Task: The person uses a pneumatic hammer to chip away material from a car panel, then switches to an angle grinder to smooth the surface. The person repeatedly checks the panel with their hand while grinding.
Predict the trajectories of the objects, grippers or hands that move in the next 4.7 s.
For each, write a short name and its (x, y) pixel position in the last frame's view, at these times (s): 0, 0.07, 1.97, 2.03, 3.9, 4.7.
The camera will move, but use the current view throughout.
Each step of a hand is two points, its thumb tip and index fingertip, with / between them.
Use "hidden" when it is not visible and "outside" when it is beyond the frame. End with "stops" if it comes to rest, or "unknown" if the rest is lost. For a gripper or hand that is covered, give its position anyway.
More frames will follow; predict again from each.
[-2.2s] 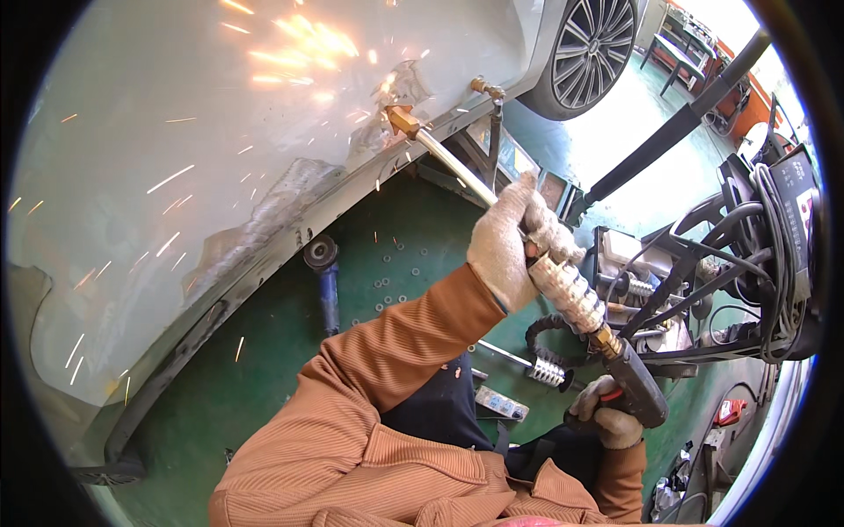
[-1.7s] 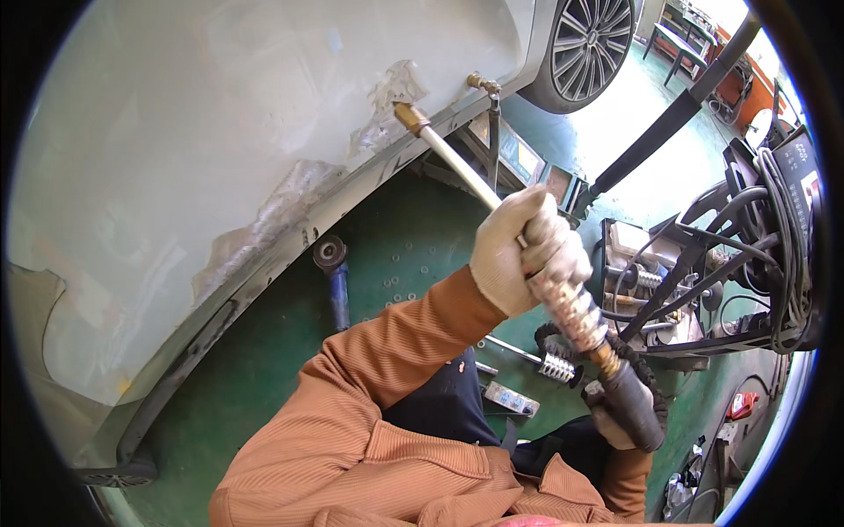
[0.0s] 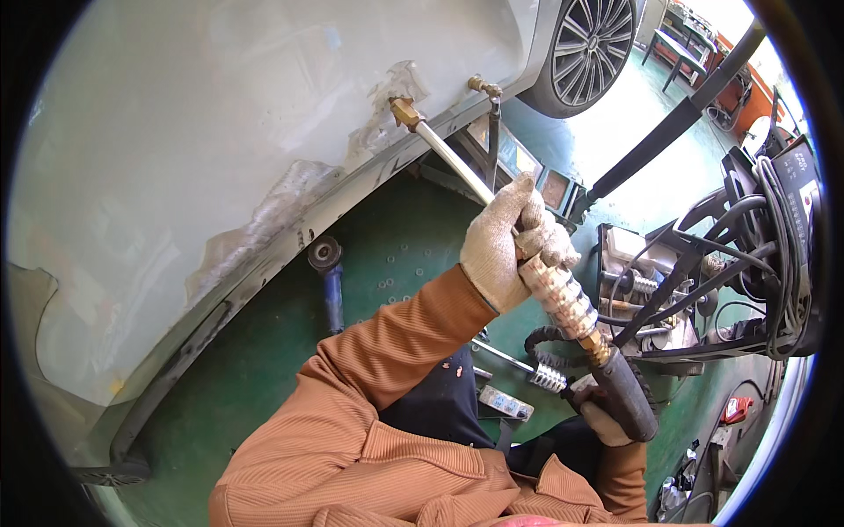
slide-hammer dent puller gun with brass tip: (557, 294) (558, 294) (675, 270) (674, 269) (551, 297) (563, 291)
left hand: (517, 171)/(514, 226) (518, 172)/(515, 225) (420, 133)/(421, 61) (415, 149)/(418, 74) (517, 186)/(526, 212) (532, 184)/(547, 211)
right hand: (578, 406)/(591, 368) (580, 410)/(595, 365) (673, 405)/(654, 399) (671, 406)/(653, 399) (575, 426)/(578, 395) (590, 422)/(588, 391)

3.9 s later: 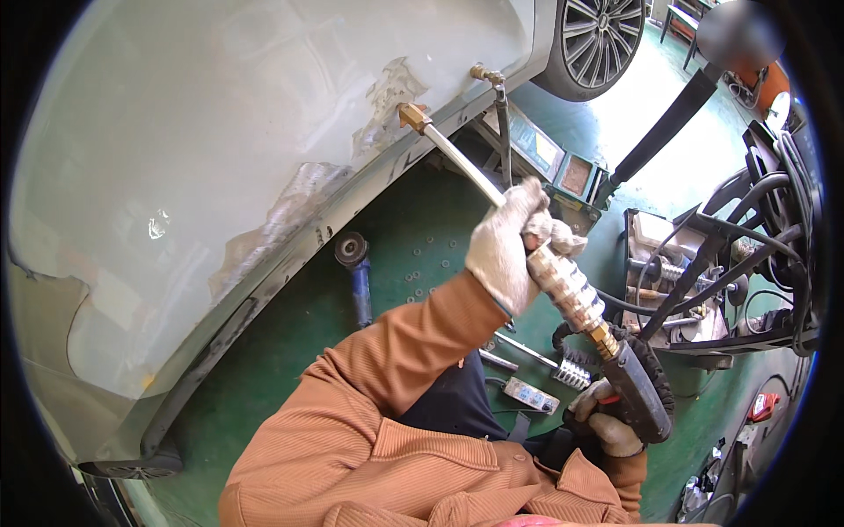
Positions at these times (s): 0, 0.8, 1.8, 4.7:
slide-hammer dent puller gun with brass tip: (564, 286) (576, 279) (562, 305) (552, 311)
left hand: (523, 171)/(533, 198) (539, 169)/(556, 196) (514, 166)/(530, 214) (511, 187)/(527, 223)
right hand: (592, 422)/(596, 389) (605, 418)/(606, 386) (586, 405)/(599, 386) (582, 436)/(591, 411)

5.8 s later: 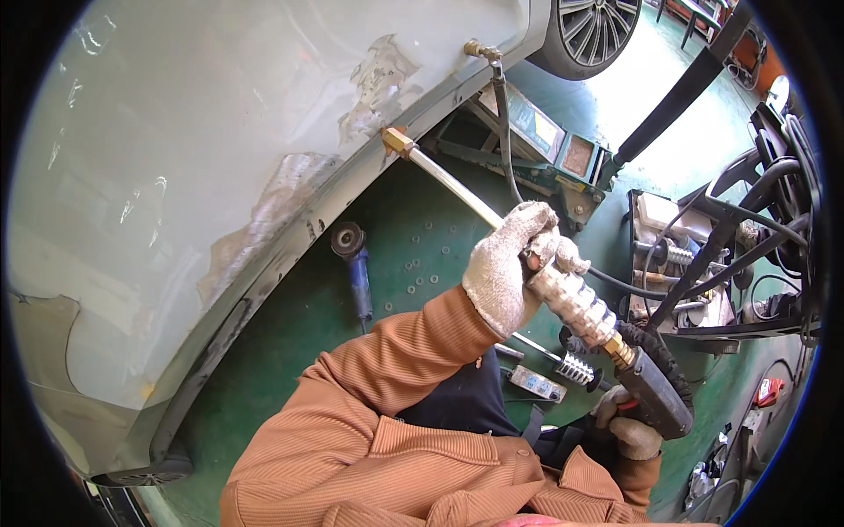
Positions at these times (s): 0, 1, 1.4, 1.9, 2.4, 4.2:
slide-hammer dent puller gun with brass tip: (571, 302) (564, 301) (568, 299) (561, 301) (564, 301) (551, 300)
left hand: (537, 207)/(541, 229) (529, 190)/(536, 224) (533, 205)/(538, 217) (502, 178)/(525, 205) (521, 193)/(535, 217) (473, 167)/(512, 201)
right hand: (614, 430)/(618, 391) (601, 422)/(605, 402) (608, 425)/(611, 391) (600, 423)/(601, 407) (609, 417)/(607, 397) (602, 422)/(602, 407)

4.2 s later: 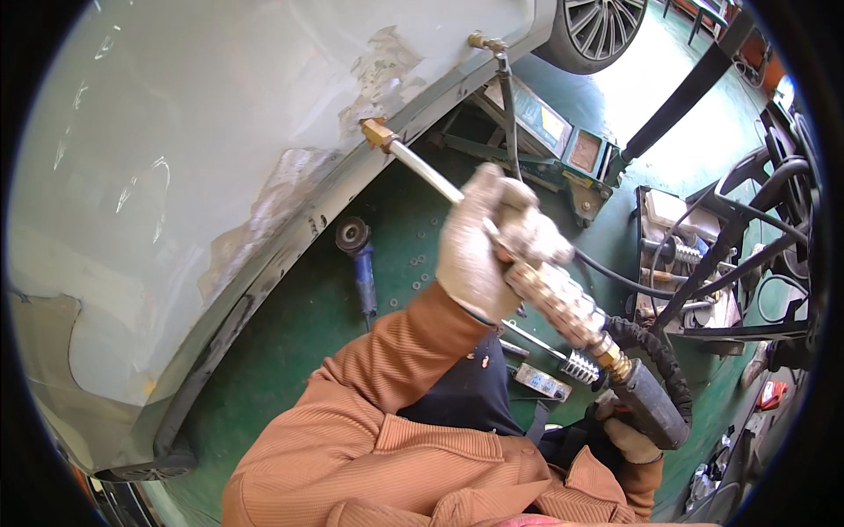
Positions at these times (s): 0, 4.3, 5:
slide-hammer dent puller gun with brass tip: (555, 300) (497, 279) (497, 279)
blue angle grinder: (360, 262) (374, 272) (412, 320)
left hand: (474, 163)/(515, 198) (392, 304)/(378, 314) (399, 384)/(387, 379)
right hand: (606, 425)/(606, 409) (504, 349)/(511, 345) (430, 297)/(413, 303)

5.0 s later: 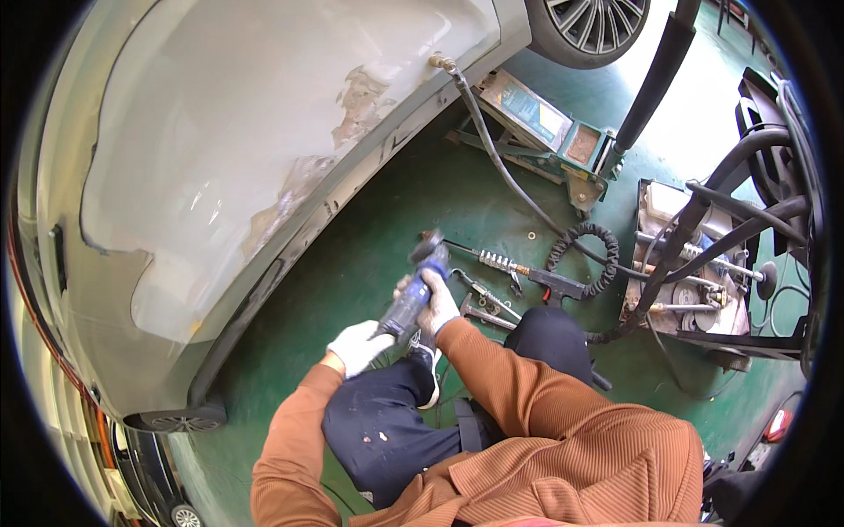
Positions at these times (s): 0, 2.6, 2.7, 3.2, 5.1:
blue angle grinder: (414, 290) (414, 92) (410, 100) (404, 141) (329, 215)
left hand: (389, 338)/(383, 335) (424, 263)/(417, 252) (427, 260)/(420, 250) (436, 254)/(431, 242) (453, 298)/(457, 285)
right hand: (426, 270)/(414, 274) (403, 139)/(425, 114) (404, 141)/(425, 115) (404, 174)/(422, 138) (327, 237)/(344, 219)

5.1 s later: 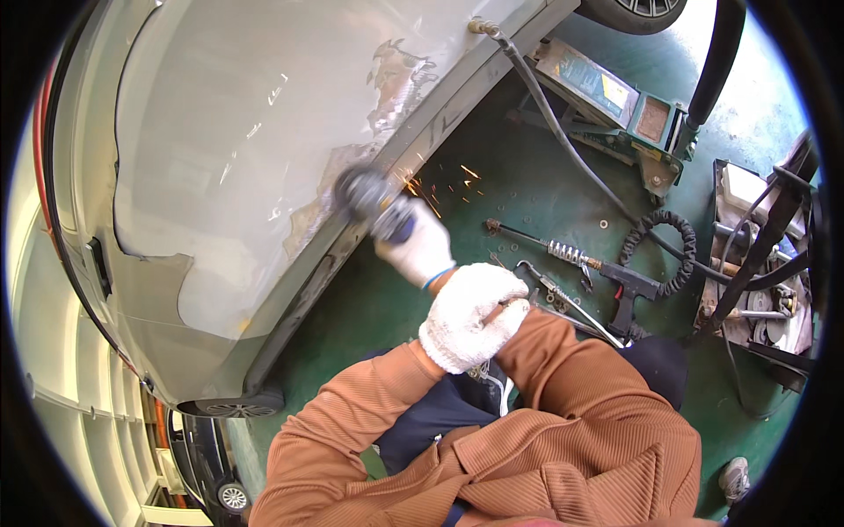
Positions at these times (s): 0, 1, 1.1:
blue angle grinder: (380, 209) (413, 187) (402, 200)
right hand: (379, 233)/(397, 213) (417, 206)/(426, 179) (396, 237)/(406, 206)

